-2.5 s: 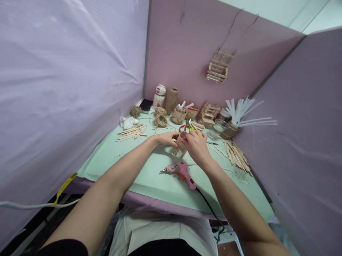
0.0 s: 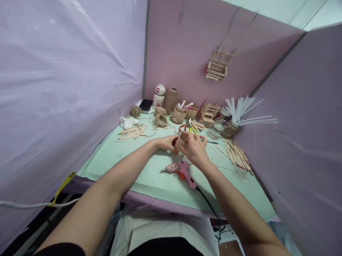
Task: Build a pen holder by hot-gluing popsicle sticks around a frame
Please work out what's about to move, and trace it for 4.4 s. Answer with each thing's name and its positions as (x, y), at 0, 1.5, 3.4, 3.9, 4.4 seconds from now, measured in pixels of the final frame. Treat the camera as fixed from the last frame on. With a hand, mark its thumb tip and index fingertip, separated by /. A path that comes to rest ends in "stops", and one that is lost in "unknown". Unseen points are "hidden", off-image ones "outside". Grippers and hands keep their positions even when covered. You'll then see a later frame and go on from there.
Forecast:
popsicle stick pen holder: (181, 144) (180, 145) (186, 143) (188, 141) (189, 141)
left hand: (177, 154)/(185, 142) (177, 157)/(185, 144) (175, 154)/(180, 139) stops
right hand: (183, 145)/(183, 134) (182, 148)/(181, 137) (197, 146)/(199, 139) (246, 157)/(242, 156) unknown

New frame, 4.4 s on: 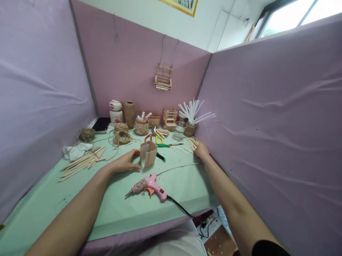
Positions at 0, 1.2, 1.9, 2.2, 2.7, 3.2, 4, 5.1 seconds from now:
pink hot glue gun: (149, 183) (149, 183) (150, 183) (151, 183) (155, 174) (156, 172) (162, 163) (157, 158)
wooden popsicle stick: hidden (137, 153) (128, 151) (125, 150) (127, 152) (128, 154) (127, 161) (132, 165)
left hand: (140, 168)/(142, 154) (137, 149)/(138, 148) (122, 141)/(123, 142) (120, 141)/(122, 141) (121, 140)/(121, 141) (122, 143)/(124, 143) (127, 152)/(129, 149) (130, 158)/(130, 156)

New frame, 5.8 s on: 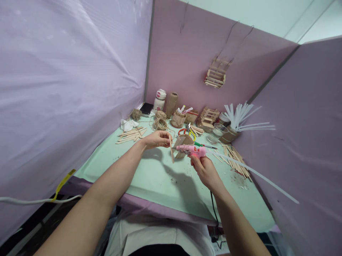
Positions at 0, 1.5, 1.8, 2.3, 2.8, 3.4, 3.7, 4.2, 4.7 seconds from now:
pink hot glue gun: (194, 151) (196, 153) (195, 154) (195, 155) (194, 157) (176, 171) stops
wooden popsicle stick: (172, 149) (171, 147) (170, 146) (169, 145) (169, 146) (173, 145) (176, 147) (176, 148) (178, 151)
left hand: (172, 142)/(171, 141) (171, 141)/(170, 140) (170, 140)/(170, 139) (169, 138)/(168, 136) (169, 139)/(168, 138) (174, 142)/(173, 141) (176, 147)/(178, 143) (176, 146)/(179, 138) (177, 139)/(182, 140)
right hand: (191, 154)/(193, 165) (192, 157)/(195, 168) (191, 157)/(196, 169) (191, 159)/(197, 171) (190, 160)/(194, 172) (176, 176)/(178, 180) (183, 161)/(184, 163) (178, 141)/(179, 143) (184, 143)/(184, 146)

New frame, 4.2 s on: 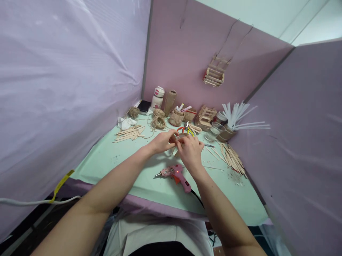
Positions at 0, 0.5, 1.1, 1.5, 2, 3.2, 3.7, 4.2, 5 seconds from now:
left hand: (176, 145)/(179, 137) (177, 138)/(182, 138) (178, 140)/(178, 144) (177, 140)/(178, 144) (176, 142)/(178, 145) (177, 146)/(178, 145) (173, 155)/(179, 136) (174, 155)/(180, 141) (175, 155)/(178, 142)
right hand: (178, 140)/(178, 142) (185, 141)/(184, 145) (182, 145)/(181, 146) (180, 144)/(180, 146) (180, 143)/(180, 145) (180, 142)/(180, 143) (180, 143)/(180, 142) (181, 144)/(180, 142) (181, 149)/(179, 137)

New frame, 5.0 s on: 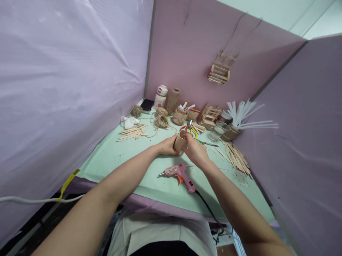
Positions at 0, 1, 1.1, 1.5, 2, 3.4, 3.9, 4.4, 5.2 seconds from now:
wooden popsicle stick: hidden hidden hidden hidden hidden hidden (231, 153) (220, 151) (185, 147)
right hand: (184, 148)/(183, 136) (186, 144)/(185, 135) (186, 144)/(185, 135) (186, 144)/(185, 135) (189, 150)/(194, 133) (233, 157)/(231, 155) (233, 159)/(236, 158) unknown

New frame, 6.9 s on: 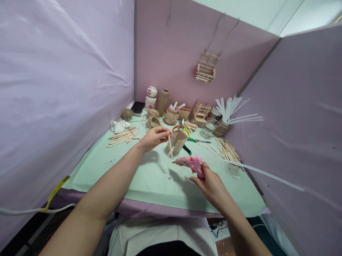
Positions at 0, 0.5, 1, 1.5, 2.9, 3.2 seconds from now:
pink hot glue gun: (194, 164) (191, 164) (197, 158) (194, 157) stops
wooden popsicle stick: (170, 146) (166, 146) (165, 153) (167, 157) stops
left hand: (170, 133)/(170, 133) (166, 134)/(165, 135) (165, 142)/(166, 142) (168, 145)/(169, 145) stops
right hand: (192, 175)/(195, 167) (189, 170)/(186, 176) (189, 166)/(196, 176) (187, 162)/(186, 166) (185, 161)/(185, 164) (185, 162)/(187, 168)

